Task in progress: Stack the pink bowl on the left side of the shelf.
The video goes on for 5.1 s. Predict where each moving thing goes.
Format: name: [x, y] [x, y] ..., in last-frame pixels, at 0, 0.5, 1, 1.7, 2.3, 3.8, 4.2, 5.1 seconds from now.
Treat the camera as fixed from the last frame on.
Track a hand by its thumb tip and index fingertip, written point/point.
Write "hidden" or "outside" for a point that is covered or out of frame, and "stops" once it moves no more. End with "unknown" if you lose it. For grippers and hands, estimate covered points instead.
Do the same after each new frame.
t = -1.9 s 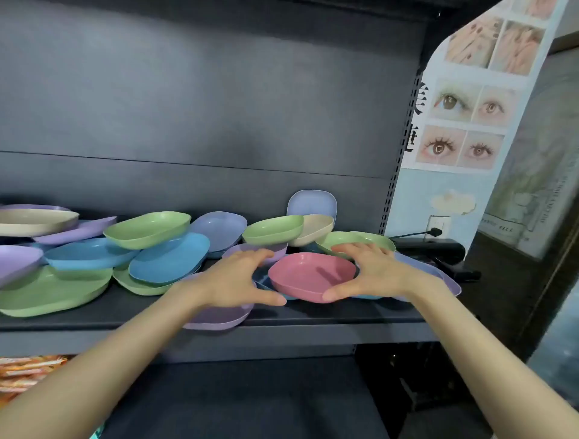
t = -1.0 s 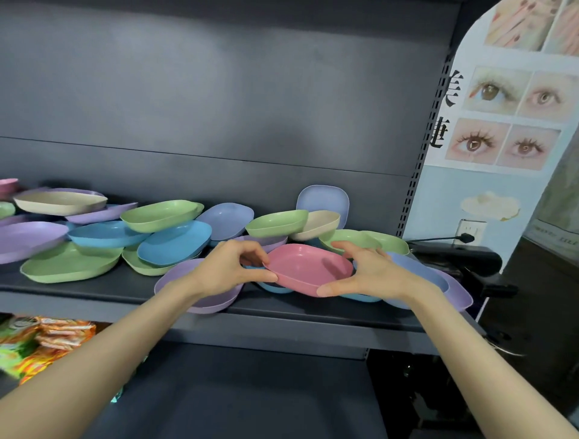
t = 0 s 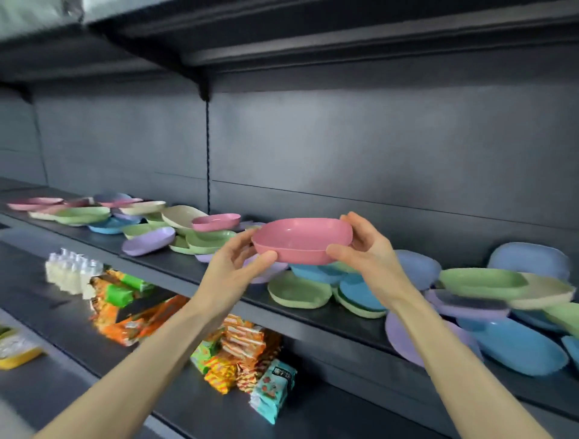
pink bowl: [302, 240] [131, 205] [52, 188] outside [9, 183] [36, 194] stops
left hand: [276, 253]/[270, 229] [108, 218]/[113, 194] [30, 199]/[27, 182] outside outside [23, 201]/[28, 191] [22, 200]/[29, 193] [30, 189]/[49, 181]
right hand: [328, 256]/[339, 233] [151, 220]/[164, 199] [69, 199]/[92, 193] outside/[12, 176] [15, 188]/[37, 182] [34, 200]/[48, 193] [28, 199]/[49, 200] [53, 191]/[67, 187]

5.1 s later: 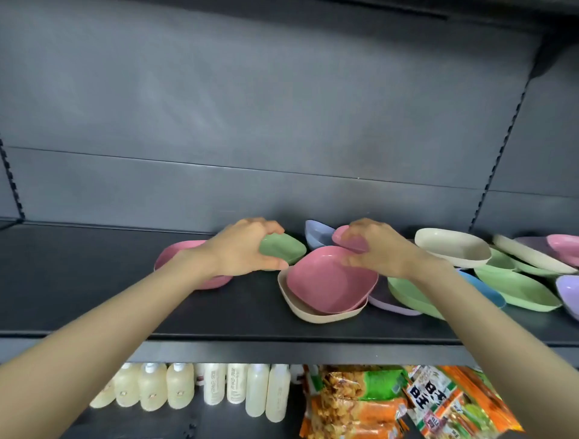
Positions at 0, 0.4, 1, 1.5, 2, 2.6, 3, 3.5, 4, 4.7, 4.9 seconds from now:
pink bowl: [331, 279] [335, 279] [331, 279] [311, 257] [222, 242] [198, 256] [201, 261] stops
left hand: [291, 263]/[285, 230] [329, 303]/[315, 281] [335, 303]/[319, 270] [316, 276]/[283, 237] [196, 261]/[188, 223] [162, 272]/[167, 244] [166, 272]/[165, 243] [168, 278]/[168, 244] [177, 268]/[170, 240] [324, 227]/[323, 199] [347, 239]/[340, 211]
right hand: [341, 255]/[345, 240] [374, 286]/[370, 271] [366, 293]/[368, 284] [349, 269]/[354, 258] [246, 265]/[247, 245] [208, 275]/[216, 255] [207, 278]/[216, 254] [207, 280]/[216, 256] [213, 287]/[219, 271] [365, 223]/[368, 203] [388, 230]/[388, 210]

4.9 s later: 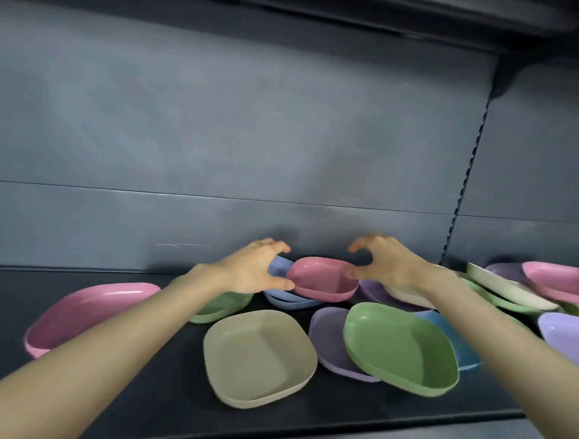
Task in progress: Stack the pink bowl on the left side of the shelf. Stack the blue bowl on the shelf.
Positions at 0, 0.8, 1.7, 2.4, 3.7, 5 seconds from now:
pink bowl: [323, 278] [324, 277] [276, 233] [90, 269] [94, 315] [99, 317]
left hand: [295, 282]/[290, 245] [319, 297]/[299, 276] [270, 259]/[238, 216] [34, 319]/[39, 263] [44, 344]/[48, 305] [221, 258]/[229, 210]
right hand: [345, 269]/[346, 244] [352, 291]/[338, 251] [317, 259]/[313, 207] [122, 295]/[159, 250] [124, 333]/[128, 307] [297, 252]/[305, 219]

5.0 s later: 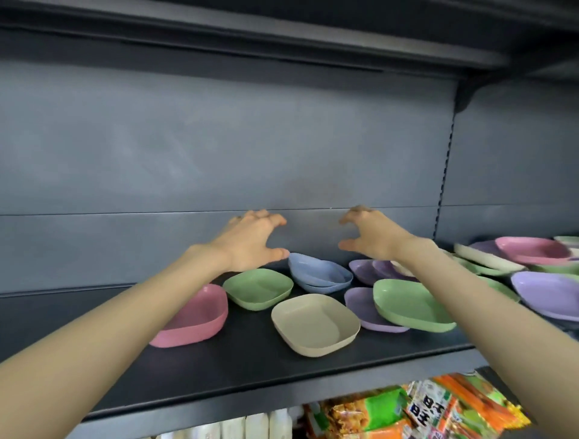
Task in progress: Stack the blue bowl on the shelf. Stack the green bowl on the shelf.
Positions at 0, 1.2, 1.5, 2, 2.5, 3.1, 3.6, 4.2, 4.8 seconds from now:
left hand: [290, 248]/[286, 215] [332, 266]/[310, 236] [318, 272]/[299, 249] [320, 275]/[299, 263] [328, 278]/[301, 267] [323, 281]/[296, 275] [337, 241]/[328, 221] [448, 253]/[417, 227] [465, 321]/[417, 293]
right hand: [337, 240]/[337, 217] [364, 253]/[355, 235] [343, 265]/[335, 249] [340, 269]/[330, 259] [351, 277]/[330, 260] [351, 284]/[327, 257] [370, 243]/[360, 228] [462, 242]/[448, 225] [473, 300]/[454, 280]

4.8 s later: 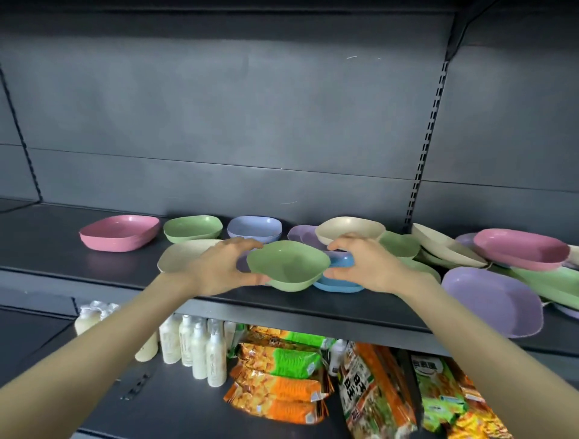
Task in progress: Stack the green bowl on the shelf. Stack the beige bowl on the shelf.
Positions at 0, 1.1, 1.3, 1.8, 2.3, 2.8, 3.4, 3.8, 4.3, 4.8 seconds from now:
green bowl: [289, 264] [225, 216] [208, 210] [198, 214] [195, 224] [192, 222] [190, 221] stops
left hand: [274, 279]/[270, 251] [206, 232]/[189, 204] [188, 226]/[173, 202] [185, 224]/[175, 211] [184, 233]/[172, 235] [176, 232]/[172, 224] [172, 230]/[166, 226] [168, 226]/[164, 217] [247, 198]/[253, 175] [317, 234]/[317, 207]
right hand: [322, 270]/[325, 249] [237, 232]/[257, 203] [220, 222]/[237, 195] [220, 223]/[216, 207] [212, 229]/[210, 212] [204, 228]/[211, 211] [200, 229]/[210, 210] [208, 221]/[213, 208] [287, 204]/[294, 187] [351, 234]/[363, 215]

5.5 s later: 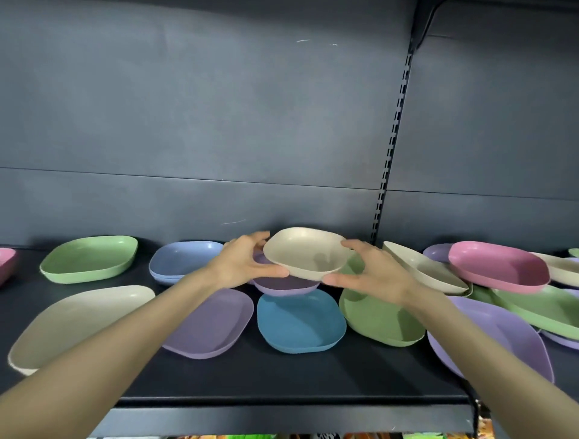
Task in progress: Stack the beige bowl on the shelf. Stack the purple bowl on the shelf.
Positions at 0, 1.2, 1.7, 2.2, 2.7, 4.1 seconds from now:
beige bowl: [308, 252] [119, 309] [105, 310] [94, 303] [89, 305] [89, 305]
left hand: [292, 274]/[277, 239] [25, 378]/[36, 309] [26, 359]/[37, 315] [30, 345]/[30, 308] [21, 344]/[38, 317] [269, 295]/[261, 271]
right hand: [322, 275]/[337, 235] [92, 357]/[103, 311] [49, 356]/[111, 308] [65, 336]/[120, 301] [106, 325]/[134, 298] [312, 284]/[312, 268]

